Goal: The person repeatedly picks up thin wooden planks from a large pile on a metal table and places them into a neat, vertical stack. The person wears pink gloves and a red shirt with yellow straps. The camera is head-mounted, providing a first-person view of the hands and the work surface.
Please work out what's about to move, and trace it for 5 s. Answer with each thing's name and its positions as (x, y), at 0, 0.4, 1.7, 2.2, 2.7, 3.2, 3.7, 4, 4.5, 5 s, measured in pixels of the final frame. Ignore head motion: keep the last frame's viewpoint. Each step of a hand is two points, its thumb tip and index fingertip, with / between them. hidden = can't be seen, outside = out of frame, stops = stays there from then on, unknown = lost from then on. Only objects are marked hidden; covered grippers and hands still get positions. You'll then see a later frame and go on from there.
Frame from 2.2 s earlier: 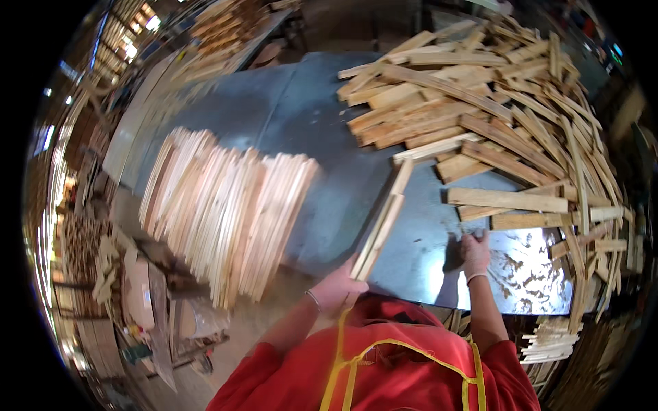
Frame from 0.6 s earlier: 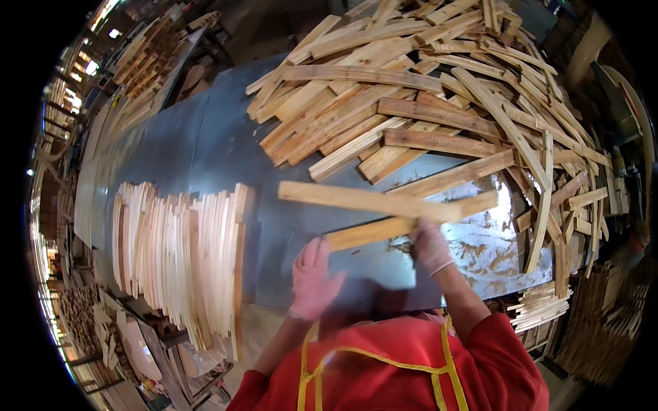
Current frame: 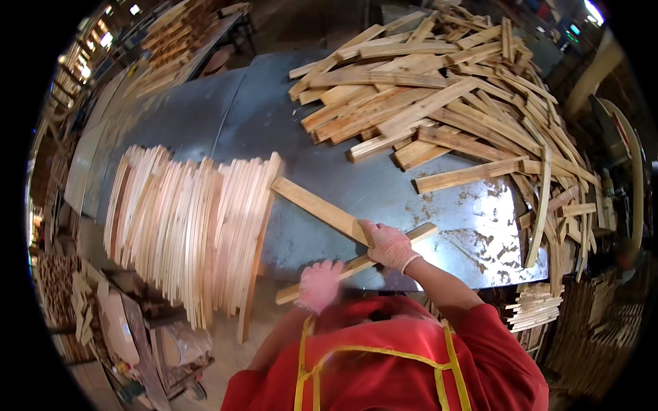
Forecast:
light tan plank: (327, 213) (376, 210) (268, 243) (268, 243) hidden hidden hidden hidden hidden hidden
yellowish plank: (355, 266) (331, 222) (262, 242) (262, 242) hidden hidden hidden hidden hidden hidden
orange-tan plank: (470, 174) (470, 174) (470, 174) (470, 174) (470, 174) (440, 199) (385, 235) (382, 226) (350, 240) (288, 244)
narrow pale plank: (541, 206) (541, 206) (392, 221) (275, 241) (281, 239) hidden hidden hidden hidden hidden
tan wooden plank: hidden (471, 133) (471, 133) (487, 151) (376, 205) (278, 234) (279, 234) (279, 234) (279, 234) hidden
golden rough plank: hidden hidden hidden hidden (538, 192) (538, 192) (538, 192) (519, 215) (402, 215) (368, 220)
left hand: (334, 278)/(337, 264) (330, 267)/(318, 253) (363, 274)/(348, 246) (268, 271)/(250, 250) (392, 242)/(379, 230) (275, 261)/(256, 240) (352, 267)/(346, 238) (361, 255)/(353, 235) (337, 278)/(333, 263) (351, 273)/(334, 251)
right hand: (370, 252)/(369, 220) (360, 259)/(372, 238) (382, 202)/(388, 181) (467, 165)/(482, 149) (375, 265)/(382, 245) (411, 214)/(407, 199) (534, 214)/(547, 215) (510, 211)/(516, 209) (395, 219)/(398, 208) (366, 230)/(364, 218)

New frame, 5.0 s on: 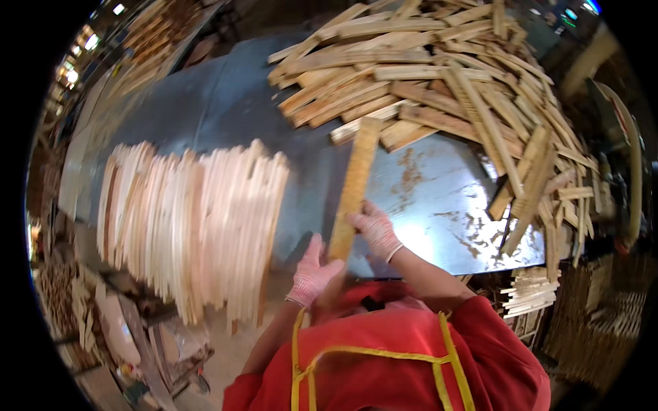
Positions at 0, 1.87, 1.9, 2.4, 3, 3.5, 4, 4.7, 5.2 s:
golden rough plank: (349, 206) (283, 239) (283, 239) hidden hidden hidden hidden hidden hidden
saw-marked tan plank: (476, 120) (520, 156) (519, 158) (429, 201) (319, 238) (291, 235) (295, 236) hidden hidden
pale-edged plank: hidden (534, 202) (534, 202) (522, 220) (350, 225) (299, 233) (303, 237) hidden hidden
golden brown plank: hidden (562, 160) (562, 160) (562, 160) (562, 160) (562, 160) (479, 194) (351, 240) (316, 243)
brown wooden plank: (442, 102) (442, 102) (442, 102) (442, 102) (442, 102) (442, 102) (442, 102) (392, 191) (316, 232)
left hand: (336, 261)/(319, 238) (332, 274)/(321, 245) (342, 271)/(332, 242) (391, 253)/(385, 220) (327, 288)/(317, 274) (301, 283)/(282, 260) (398, 257)/(388, 224) (342, 297)/(337, 283) (312, 284)/(291, 266)
right hand: (348, 216)/(348, 203) (494, 196)/(504, 191) (498, 201)/(508, 197) (514, 217)/(526, 217) (346, 230)/(352, 231) (445, 189)/(452, 189) (429, 236)/(424, 225) (404, 236)/(407, 227) (333, 239)/(336, 224)

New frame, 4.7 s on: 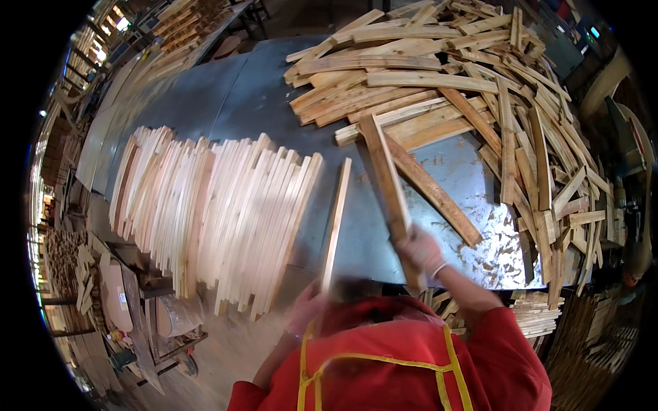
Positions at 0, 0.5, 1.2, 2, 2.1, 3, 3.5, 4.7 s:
golden brown plank: (333, 234) (302, 234) (298, 225) hidden hidden hidden hidden hidden
reddish brown plank: (432, 190) (432, 190) (392, 196) (313, 226) (311, 230) (307, 232) hidden hidden
brown wooden plank: (392, 195) (310, 225) (306, 228) hidden hidden hidden hidden hidden
tan wooden plank: (507, 139) (507, 139) (519, 136) (321, 224) (318, 229) (314, 234) hidden hidden
knotty yellowish plank: hidden hidden hidden hidden hidden (414, 237) (339, 233) (315, 238)
light wooden plank: hidden hidden (474, 158) (474, 158) (474, 158) (474, 158) (474, 158) (384, 234)
pale wooden plank: hidden hidden hidden (578, 167) (578, 167) (578, 167) (578, 167) (432, 141)
left hand: (327, 294)/(327, 280) (300, 277)/(281, 257) (370, 253)/(358, 223) (332, 282)/(319, 254) (324, 283)/(308, 255) (384, 276)/(382, 247) (335, 285)/(324, 268) (366, 276)/(358, 254)
right hand: (397, 241)/(402, 232) (325, 235)/(331, 221) (497, 187)/(513, 178) (316, 253)/(328, 236) (312, 252)/(320, 240) (485, 154)/(488, 156) (334, 240)/(340, 223) (443, 201)/(441, 190)

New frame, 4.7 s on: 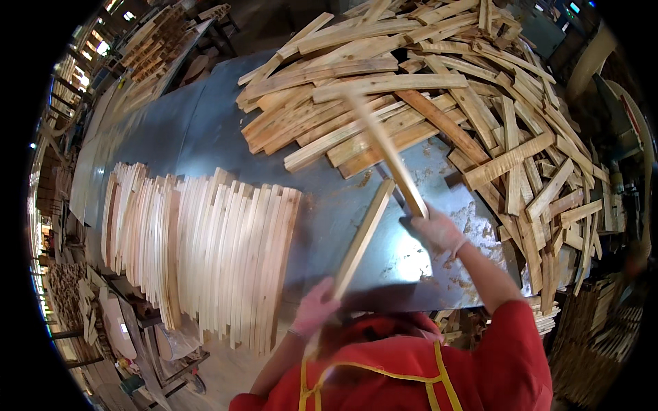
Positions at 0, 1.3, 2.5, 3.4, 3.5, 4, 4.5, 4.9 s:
light wooden plank: (355, 255) (285, 270) hidden hidden hidden hidden hidden hidden
pale wooden plank: (391, 156) (293, 272) hidden hidden hidden hidden hidden hidden
honey-colored plank: hidden (472, 176) (180, 251) (180, 245) (179, 239) (179, 255) stops
cream wooden plank: hidden hidden (282, 248) (292, 274) (292, 274) (292, 274) hidden hidden
golden tan plank: hidden hidden (480, 246) (480, 246) (482, 236) (390, 239) (366, 251) (300, 261)
pale wooden plank: hidden (539, 215) (539, 215) (539, 215) (539, 215) (542, 209) (406, 249) (309, 257)
left hand: (336, 301)/(328, 278) (371, 307)/(363, 279) (195, 285)/(186, 272) (188, 285)/(170, 268) (196, 279)/(179, 262) (359, 286)/(346, 255) (355, 302)/(356, 282) (309, 305)/(292, 283)
right hand: (411, 220)/(411, 205) (444, 244)/(460, 221) (309, 322)/(305, 300) (409, 241)/(432, 225) (468, 241)/(493, 227) (516, 215)/(532, 213) (396, 296)/(396, 266) (301, 300)/(312, 285)

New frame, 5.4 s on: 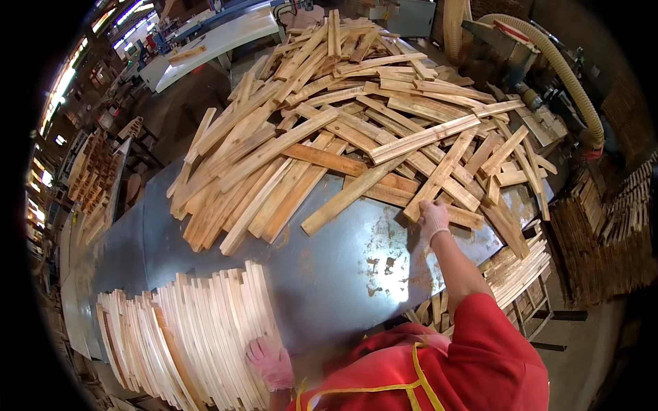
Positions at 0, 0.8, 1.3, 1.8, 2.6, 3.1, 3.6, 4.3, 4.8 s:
knotty tan plank: (440, 175) (359, 233) (359, 240) (269, 324) (263, 323) hidden hidden hidden hidden
whitish streaked plank: (426, 139) (365, 173) (366, 221) (284, 325) (278, 320) hidden hidden hidden hidden
yellow-tan plank: (353, 192) (353, 192) (350, 230) (277, 326) (271, 321) hidden hidden hidden hidden
bunch of pale planks: hidden hidden (423, 161) (423, 161) (419, 151) (395, 145) (330, 287) (292, 319) (295, 320)
long pale plank: (278, 146) (278, 146) (278, 146) (278, 146) (278, 146) (278, 146) (278, 146) (274, 152) (333, 128)
left hand: (283, 352)/(258, 339) (281, 364)/(257, 350) (282, 355)/(260, 341) (288, 323)/(261, 306) (285, 329)/(258, 312) (287, 332)/(261, 315) (303, 311)/(272, 297) (307, 326)/(284, 310) (308, 329)/(285, 313)
right hand: (420, 201)/(422, 200) (369, 188)/(351, 167) (378, 236)/(361, 211) (287, 356)/(291, 335) (436, 186)/(433, 163) (435, 174)/(431, 147) (337, 342)/(328, 327) (289, 158)/(281, 147) (344, 139)/(340, 121)

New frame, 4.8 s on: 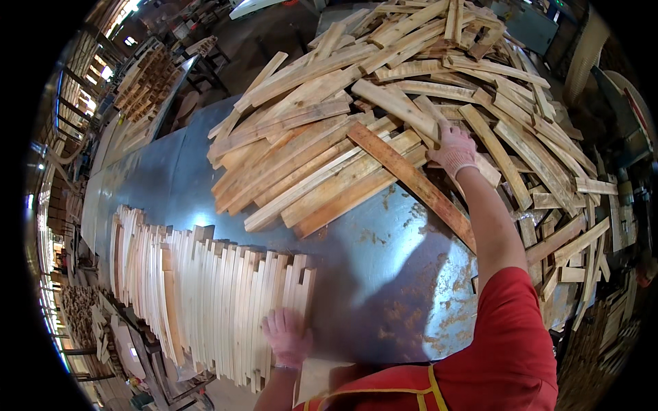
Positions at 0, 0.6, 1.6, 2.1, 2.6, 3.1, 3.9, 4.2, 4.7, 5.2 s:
long pale plank: (427, 128) (394, 249) hidden hidden hidden hidden hidden hidden hidden hidden
orange-red plank: (413, 182) (383, 247) hidden hidden hidden hidden hidden hidden hidden hidden
light tan plank: (582, 241) (582, 241) (575, 276) (567, 278) (387, 302) (322, 299) (318, 297) (321, 299) stops
yellow saw-marked plank: hidden hidden hidden hidden (537, 215) (544, 222) (570, 227) (532, 269) stops
tan wooden plank: hidden hidden hidden hidden (580, 234) (580, 234) (580, 234) (542, 267) (407, 329) (375, 303)
pale streaked plank: hidden hidden hidden hidden (576, 288) (576, 288) (576, 288) (576, 288) (576, 288) (522, 225)
right hand: (434, 149)/(437, 126) (381, 269)/(411, 224) (566, 271)/(563, 276) (549, 289)/(555, 278) (359, 350)/(370, 335) (522, 224)/(519, 225) (543, 212)/(552, 215) (525, 265)/(538, 258) (463, 325)/(471, 308) (519, 222)/(519, 199)

